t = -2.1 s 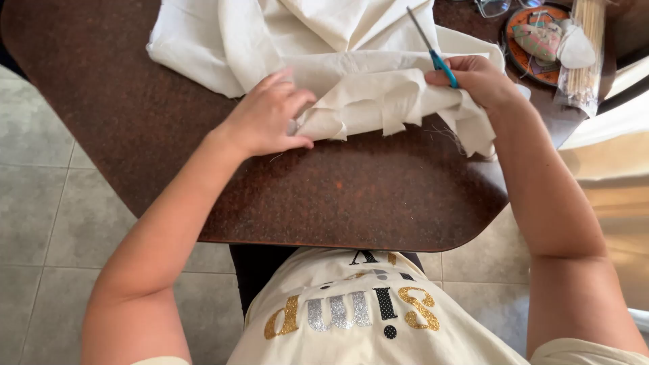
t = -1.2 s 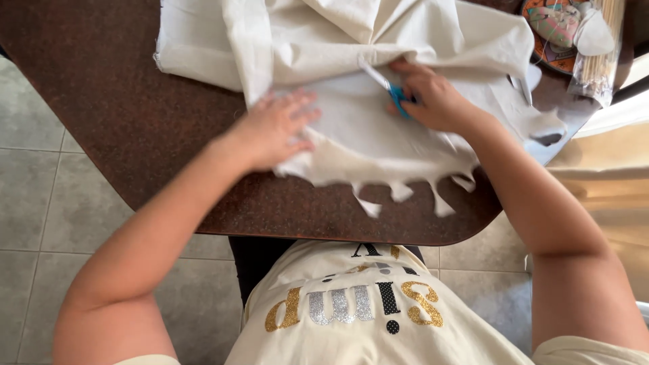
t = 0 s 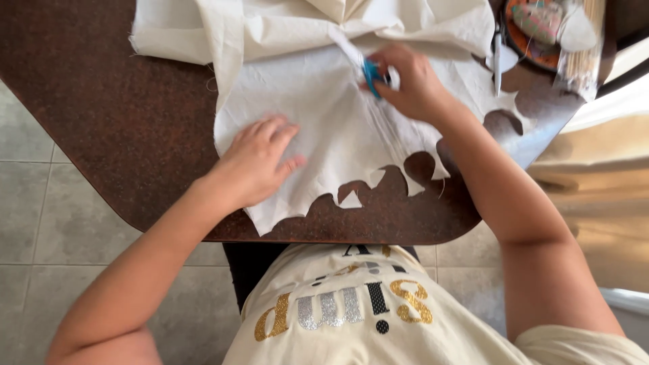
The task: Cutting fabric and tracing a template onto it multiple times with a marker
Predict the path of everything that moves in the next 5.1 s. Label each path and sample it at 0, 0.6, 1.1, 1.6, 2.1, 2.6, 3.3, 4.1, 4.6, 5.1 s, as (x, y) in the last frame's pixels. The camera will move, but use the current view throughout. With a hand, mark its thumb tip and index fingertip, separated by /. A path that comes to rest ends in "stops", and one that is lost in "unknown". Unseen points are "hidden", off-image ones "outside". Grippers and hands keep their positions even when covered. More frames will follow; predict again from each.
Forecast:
white fabric: (324, 86) (326, 76) (321, 73) (321, 77) (329, 81) (329, 81) (327, 73) (324, 79) (324, 88) (322, 91)
blue-handled scissors: (366, 67) (389, 86) stops
white and black marker pen: (497, 61) (497, 61) (497, 61) (497, 61) (497, 61) (497, 61) (524, 52) (513, 54) (511, 62) (522, 68)
petal-shaped paper template: (505, 58) (505, 58) (505, 58) (505, 58) (505, 58) (505, 58) (505, 58) (505, 58) (491, 49) (496, 74)
left hand: (303, 160)/(297, 127) (285, 191)/(287, 161) (278, 185)/(282, 179) (270, 179)/(289, 153) (262, 172)/(268, 180) (299, 219)/(298, 145) (254, 180)/(240, 185) (246, 178)/(243, 175) (234, 191)/(255, 209) (266, 196)/(260, 173)
right hand: (367, 84)/(369, 69) (404, 99)/(407, 89) (317, 183)/(314, 180) (329, 133)/(321, 130) (360, 105)/(354, 105) (363, 167)/(355, 104) (520, 82)/(522, 86) (494, 70)/(503, 61) (506, 68)/(509, 70) (503, 82)/(534, 66)

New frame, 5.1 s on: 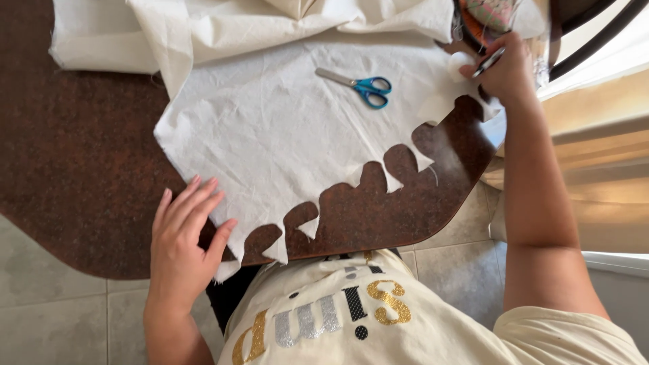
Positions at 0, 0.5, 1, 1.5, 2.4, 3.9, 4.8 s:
white fabric: (284, 96) (286, 102) (297, 89) stops
white and black marker pen: (489, 62) (471, 65) (251, 156) (299, 192) (294, 147) (281, 165) (291, 162)
petal-shaped paper template: (462, 67) (411, 46) (260, 199) stops
left hand: (234, 221)/(225, 196) (209, 221)/(203, 189) (219, 226)/(206, 195) (235, 228)/(218, 201) (272, 239)/(262, 218) (270, 238)/(254, 223) (273, 238)/(256, 223)
right hand: (465, 70)/(493, 53) (452, 40)/(458, 35) (229, 180)/(231, 154) (273, 205)/(254, 194) (271, 167)/(265, 172) (260, 183)/(252, 178) (271, 179)/(264, 176)

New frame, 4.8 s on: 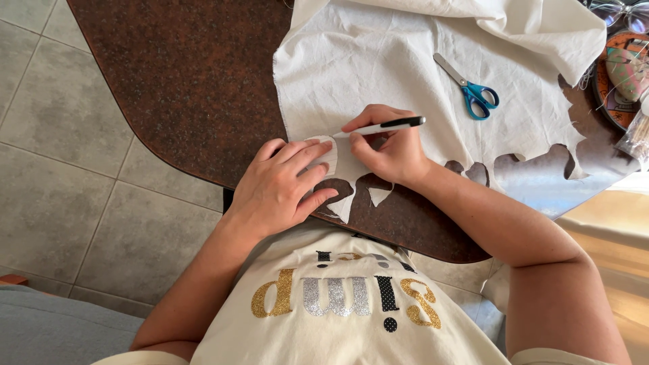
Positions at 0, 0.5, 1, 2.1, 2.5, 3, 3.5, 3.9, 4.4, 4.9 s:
white and black marker pen: (380, 128) (383, 141) (382, 142) (360, 114) (345, 122) (343, 128) (344, 133) (348, 135) (359, 128) (345, 121)
left hand: (337, 191)/(325, 170) (337, 193)/(330, 167) (337, 192)/(331, 168) (325, 199)/(330, 166) (323, 214)/(325, 171) (326, 216)/(323, 173) (326, 214)/(326, 173) (325, 229)/(312, 177) (331, 226)/(320, 166) (333, 224)/(321, 166)
right hand: (355, 136)/(349, 130) (355, 147)/(351, 144) (354, 145)/(351, 142) (336, 131)/(333, 121) (320, 133)/(321, 129) (318, 144)/(315, 138) (323, 150)/(320, 148) (325, 154)/(322, 152) (333, 146)/(334, 146) (321, 135)/(320, 128)

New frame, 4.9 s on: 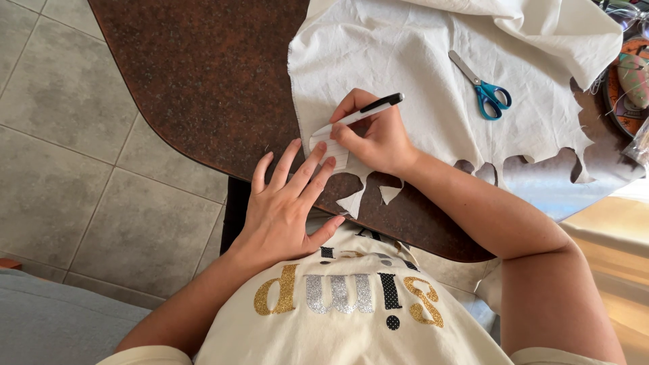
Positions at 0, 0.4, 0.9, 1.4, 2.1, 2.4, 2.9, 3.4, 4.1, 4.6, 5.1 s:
white and black marker pen: (359, 115) (366, 111) (391, 106) (415, 150) (399, 160) (408, 157) (438, 101) (393, 111) (391, 118) stops
petal-shaped paper template: (329, 149) (329, 149) (329, 149) (373, 132) (358, 142) stops
left hand: (343, 218)/(334, 159) (341, 215)/(335, 159) (342, 216)/(335, 158) (312, 169)/(304, 139) (297, 156)/(291, 138) (296, 154)/(293, 135) (353, 181)/(361, 160) (382, 195)/(362, 152) (383, 194)/(361, 154) (382, 190)/(364, 154) (380, 202)/(366, 162)
right hand: (334, 128)/(333, 121) (343, 123)/(342, 119) (355, 108)/(344, 102) (399, 145)/(382, 134) (384, 162)/(368, 153) (391, 155)/(373, 141) (406, 109)/(397, 104) (365, 125)/(366, 116) (360, 135)/(361, 127) (362, 133)/(360, 127) (363, 140)/(363, 136)

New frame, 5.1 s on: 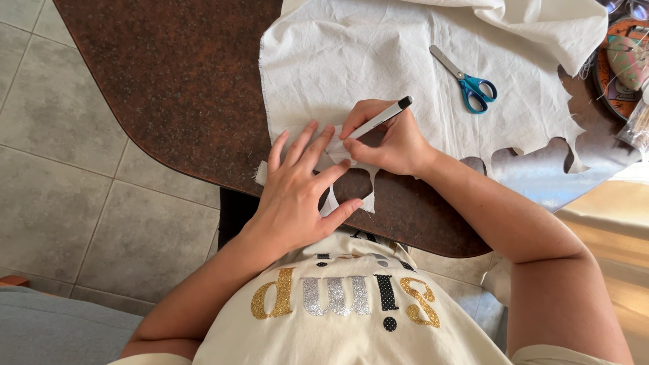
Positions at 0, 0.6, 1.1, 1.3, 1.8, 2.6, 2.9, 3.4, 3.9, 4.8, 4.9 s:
white and black marker pen: (373, 123) (378, 126) (402, 98) (382, 104) (372, 115) (391, 105) (397, 105) (411, 124) (401, 126) (411, 143) (412, 147)
left hand: (363, 203)/(348, 164) (327, 194)/(338, 151) (332, 197)/(348, 153) (332, 198)/(347, 154) (332, 199)/(347, 152) (344, 195)/(349, 152) (345, 193)/(349, 155) (346, 191)/(359, 143) stops
right hand: (345, 141)/(344, 138) (348, 149)/(349, 148) (368, 119)/(368, 112) (351, 120)/(353, 112) (344, 129)/(343, 122) (363, 116)/(365, 112) (371, 117)/(371, 112) (381, 122)/(381, 115) (371, 126)/(371, 119) (378, 143)/(378, 141) (377, 147)/(379, 147)

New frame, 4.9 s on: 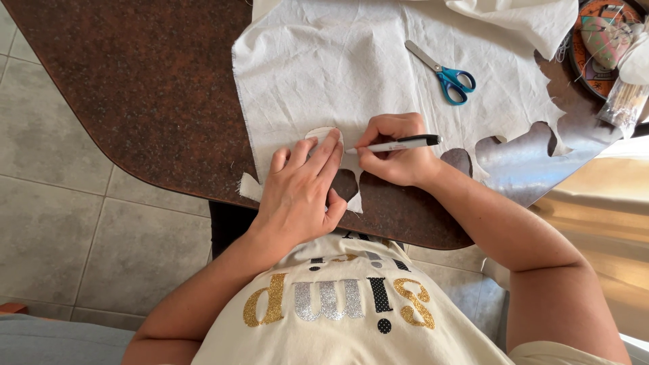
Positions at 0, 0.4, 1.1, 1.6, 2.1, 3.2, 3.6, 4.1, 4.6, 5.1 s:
white fabric: (384, 57) (384, 57) (383, 58) (367, 69) stops
white and black marker pen: (393, 145) (391, 156) (410, 148) (382, 175) (381, 182) (367, 114) (371, 110) (366, 118) (365, 122) (364, 125)
petal-shaped paper template: (324, 143) (324, 143) (367, 127) (337, 138) (335, 145) stops
left hand: (331, 193)/(339, 144) (331, 193)/(340, 144) (278, 159)/(260, 115) (237, 147)/(230, 98) (236, 148)/(229, 100) (309, 165)/(309, 153) (342, 197)/(342, 162) (359, 203)/(341, 168) stops
right hand: (359, 148)/(361, 147) (354, 161)/(356, 162) (381, 141)/(371, 135) (362, 177)/(340, 156) (359, 185)/(336, 159) (331, 133)/(331, 127) (335, 129)/(334, 123) (328, 136)/(329, 130) (327, 142)/(327, 138) (331, 149)/(330, 146)

